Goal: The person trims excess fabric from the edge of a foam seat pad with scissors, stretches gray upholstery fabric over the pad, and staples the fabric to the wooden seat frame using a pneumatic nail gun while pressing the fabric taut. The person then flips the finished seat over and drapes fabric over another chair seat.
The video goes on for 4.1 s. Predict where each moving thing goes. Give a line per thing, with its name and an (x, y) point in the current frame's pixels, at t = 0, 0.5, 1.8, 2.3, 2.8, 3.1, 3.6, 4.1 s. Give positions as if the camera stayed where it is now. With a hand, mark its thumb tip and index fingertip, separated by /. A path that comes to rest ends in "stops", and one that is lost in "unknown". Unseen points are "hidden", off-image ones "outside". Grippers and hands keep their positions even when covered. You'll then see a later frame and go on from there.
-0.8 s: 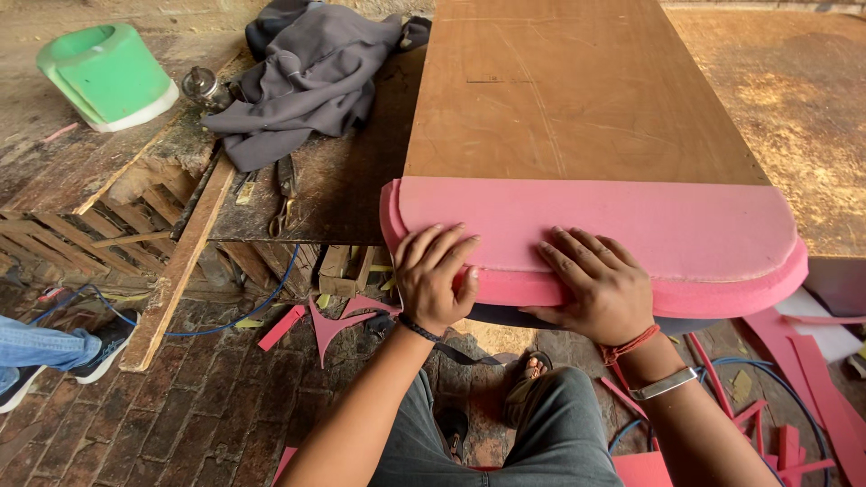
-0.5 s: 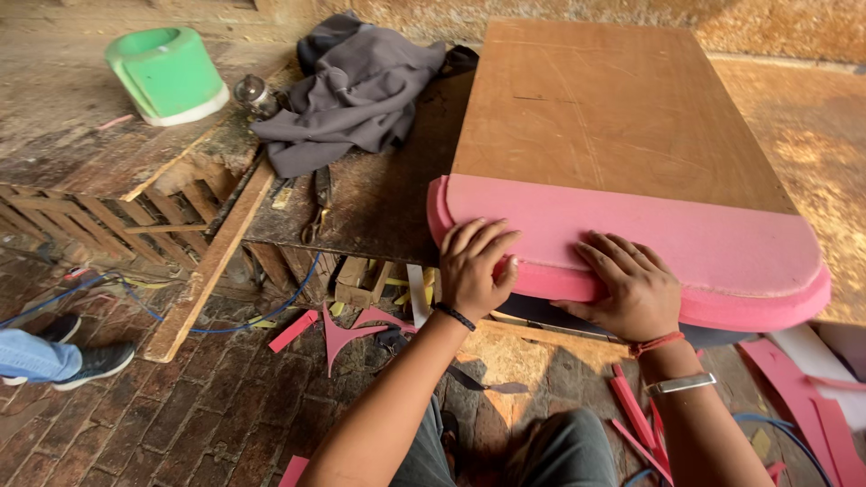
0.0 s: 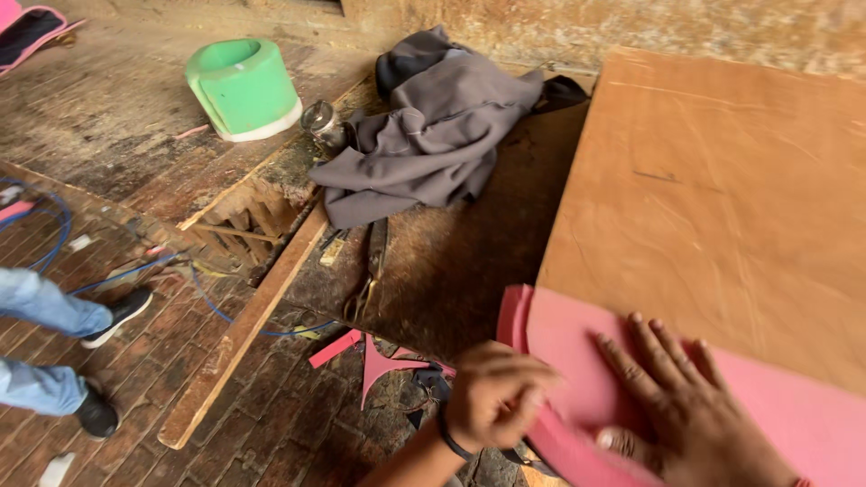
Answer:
large gray upholstery fabric cover: (433, 138) (443, 130) (415, 165) outside outside (782, 239) outside outside
left hand: (541, 379)/(554, 378) (408, 174)/(395, 148) (319, 83)/(309, 79) outside (668, 98)/(680, 64) (567, 284)/(559, 297) unknown
right hand: (600, 433)/(606, 328) (553, 378)/(566, 330) (488, 242)/(497, 234) unknown

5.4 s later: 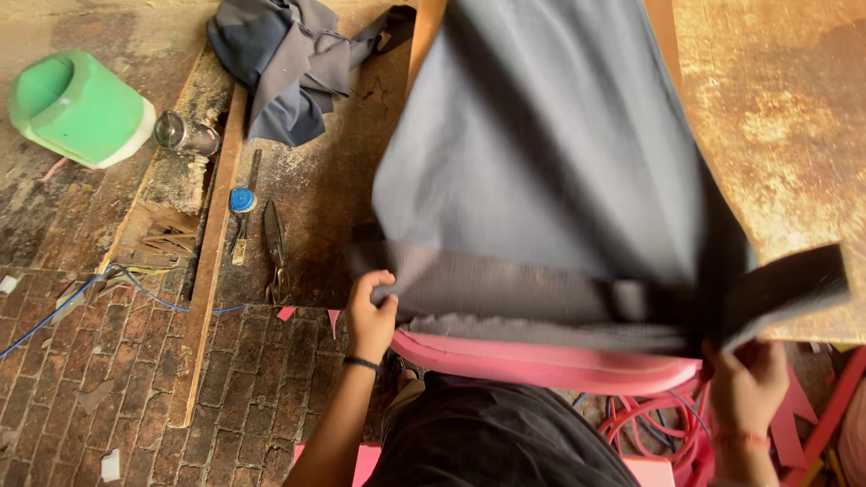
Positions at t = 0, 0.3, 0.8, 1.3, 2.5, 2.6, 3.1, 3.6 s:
large gray upholstery fabric cover: (548, 189) (543, 196) (537, 167) (580, 176) (545, 135) (546, 143) (545, 151) (539, 159)
left hand: (391, 296)/(387, 280) (377, 298)/(363, 281) (434, 145)/(415, 118) (555, 174)/(562, 150) (402, 30)/(392, 36) (406, 27)/(397, 33) (411, 134)/(407, 119) (371, 287)/(348, 288)
right hand: (712, 347)/(729, 351) (736, 352)/(743, 350) (608, 152)/(645, 124) (620, 87)/(658, 68) outside (702, 12)/(723, 10) (582, 128)/(597, 94) (489, 270)/(489, 230)

